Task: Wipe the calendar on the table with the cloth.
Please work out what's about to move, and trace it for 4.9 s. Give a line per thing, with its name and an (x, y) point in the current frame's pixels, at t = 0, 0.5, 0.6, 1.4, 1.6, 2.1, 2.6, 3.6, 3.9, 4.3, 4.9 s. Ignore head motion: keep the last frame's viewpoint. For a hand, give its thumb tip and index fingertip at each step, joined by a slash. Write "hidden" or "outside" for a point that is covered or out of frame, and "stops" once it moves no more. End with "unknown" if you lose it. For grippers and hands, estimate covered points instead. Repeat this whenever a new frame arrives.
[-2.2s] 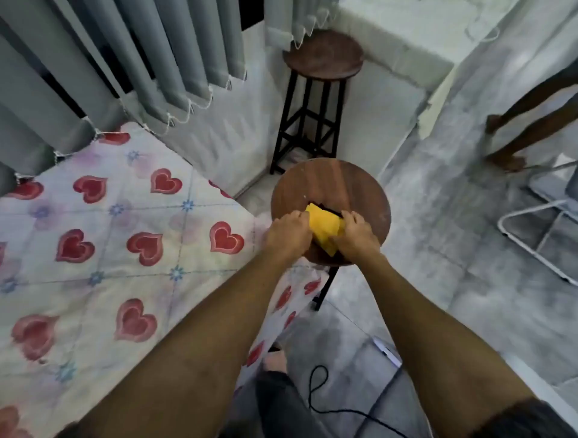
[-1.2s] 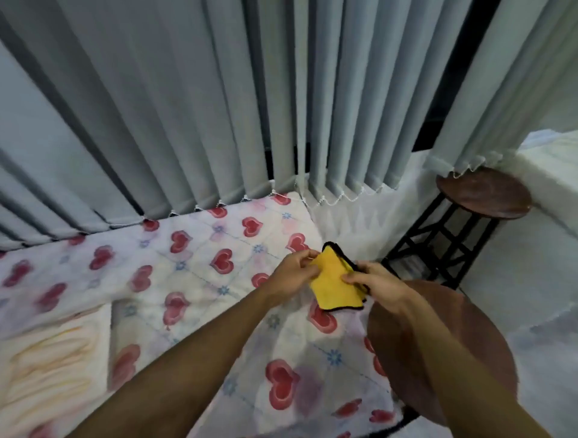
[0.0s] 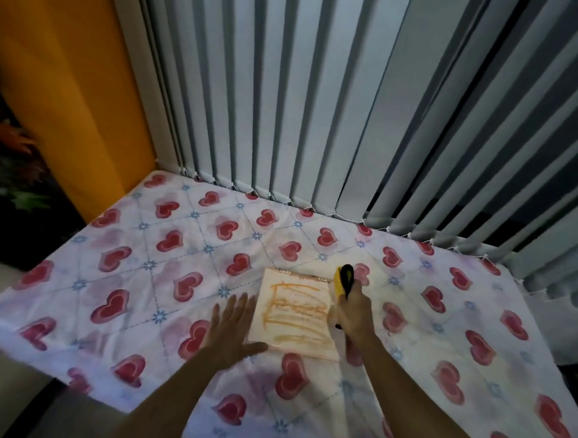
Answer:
yellow cloth with black trim: (343, 284) (308, 293) (300, 303) (292, 289) (277, 299) (279, 315) (283, 331) (332, 303) (333, 324) (332, 350) (321, 347)
left hand: (270, 343)/(250, 294) (269, 337)/(254, 301) (269, 339)/(254, 301) (268, 343)/(254, 298) (268, 343)/(253, 298) (268, 342)/(253, 298) (267, 345)/(253, 300) (300, 336)/(290, 306) (301, 333)/(291, 303) (277, 321)/(265, 295) (250, 334)/(250, 304)
right hand: (343, 295)/(346, 283) (303, 305)/(314, 276) (295, 315)/(300, 283) (301, 301)/(287, 270) (289, 314)/(267, 288) (273, 333)/(261, 304) (289, 344)/(262, 322) (338, 312)/(328, 284) (345, 336)/(328, 304) (343, 365)/(329, 327) (338, 359)/(306, 340)

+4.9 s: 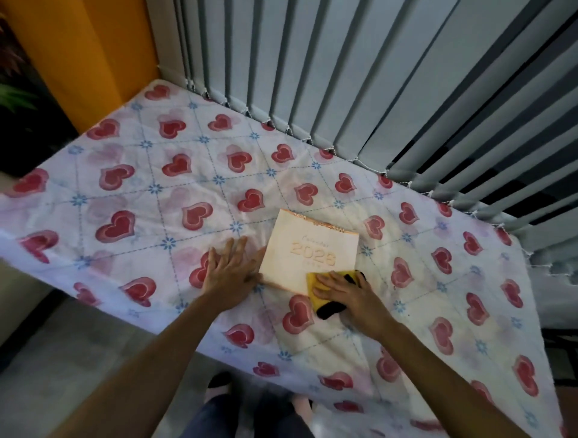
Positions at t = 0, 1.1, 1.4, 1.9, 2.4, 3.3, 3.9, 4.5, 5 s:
yellow cloth with black trim: (329, 294) (286, 235) (284, 239) (309, 234) (303, 254) (338, 290) (351, 308) (355, 242) (355, 301)
left hand: (260, 273)/(261, 243) (260, 275)/(252, 244) (260, 274)/(254, 243) (279, 277)/(271, 244) (286, 279)/(267, 250) (283, 286)/(269, 243) (308, 273)/(296, 237) (311, 276)/(309, 249) (313, 277)/(311, 249)
right hand: (344, 306)/(315, 285) (299, 247)/(276, 225) (300, 252)/(274, 228) (317, 248)/(296, 223) (309, 267)/(287, 242) (342, 304)/(320, 280) (350, 315)/(335, 286) (356, 257)/(348, 232) (357, 313)/(350, 287)

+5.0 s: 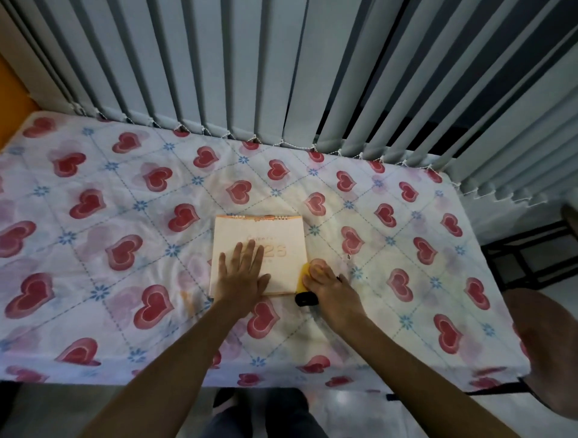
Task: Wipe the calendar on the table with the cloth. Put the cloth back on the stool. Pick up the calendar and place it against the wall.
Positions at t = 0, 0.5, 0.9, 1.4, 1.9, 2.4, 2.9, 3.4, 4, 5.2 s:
yellow cloth with black trim: (307, 285) (307, 298) (301, 285) (336, 293) (492, 323) outside outside outside hidden hidden
spiral-bound 2026 desk calendar: (259, 256) (259, 256) (259, 256) (259, 256) (259, 256) (259, 256) (259, 256) (259, 256) (264, 256) (275, 191)
left hand: (267, 273)/(258, 245) (267, 272)/(259, 243) (266, 273)/(258, 244) (311, 278)/(313, 260) (450, 287)/(440, 280) (550, 340)/(558, 335) (543, 343)/(549, 326) (405, 233)/(392, 209) (235, 249)/(223, 238) (230, 146)/(224, 160)
right hand: (317, 293)/(305, 270) (320, 306)/(302, 278) (310, 299)/(297, 267) (330, 275)/(334, 258) (474, 317)/(467, 306) outside outside (441, 235)/(443, 216) (305, 232)/(304, 225) (325, 147)/(322, 165)

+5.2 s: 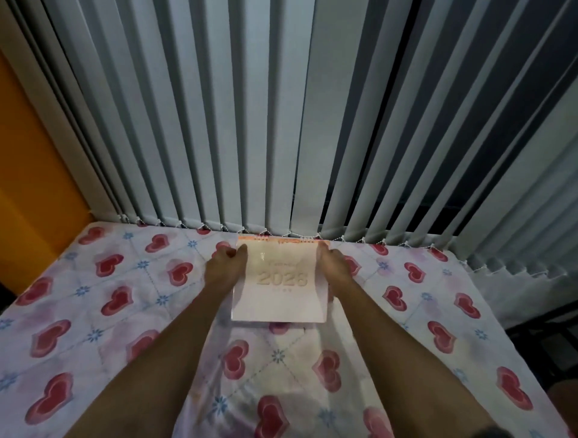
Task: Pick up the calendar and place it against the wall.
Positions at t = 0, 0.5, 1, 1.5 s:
spiral-bound 2026 desk calendar: (281, 279) (288, 233) (288, 241) (289, 242)
left hand: (242, 244)/(237, 254) (257, 210)/(255, 216) (258, 224)/(255, 225) (265, 225)/(256, 221)
right hand: (322, 239)/(323, 253) (322, 206)/(333, 215) (321, 216)/(330, 222) (321, 220)/(328, 228)

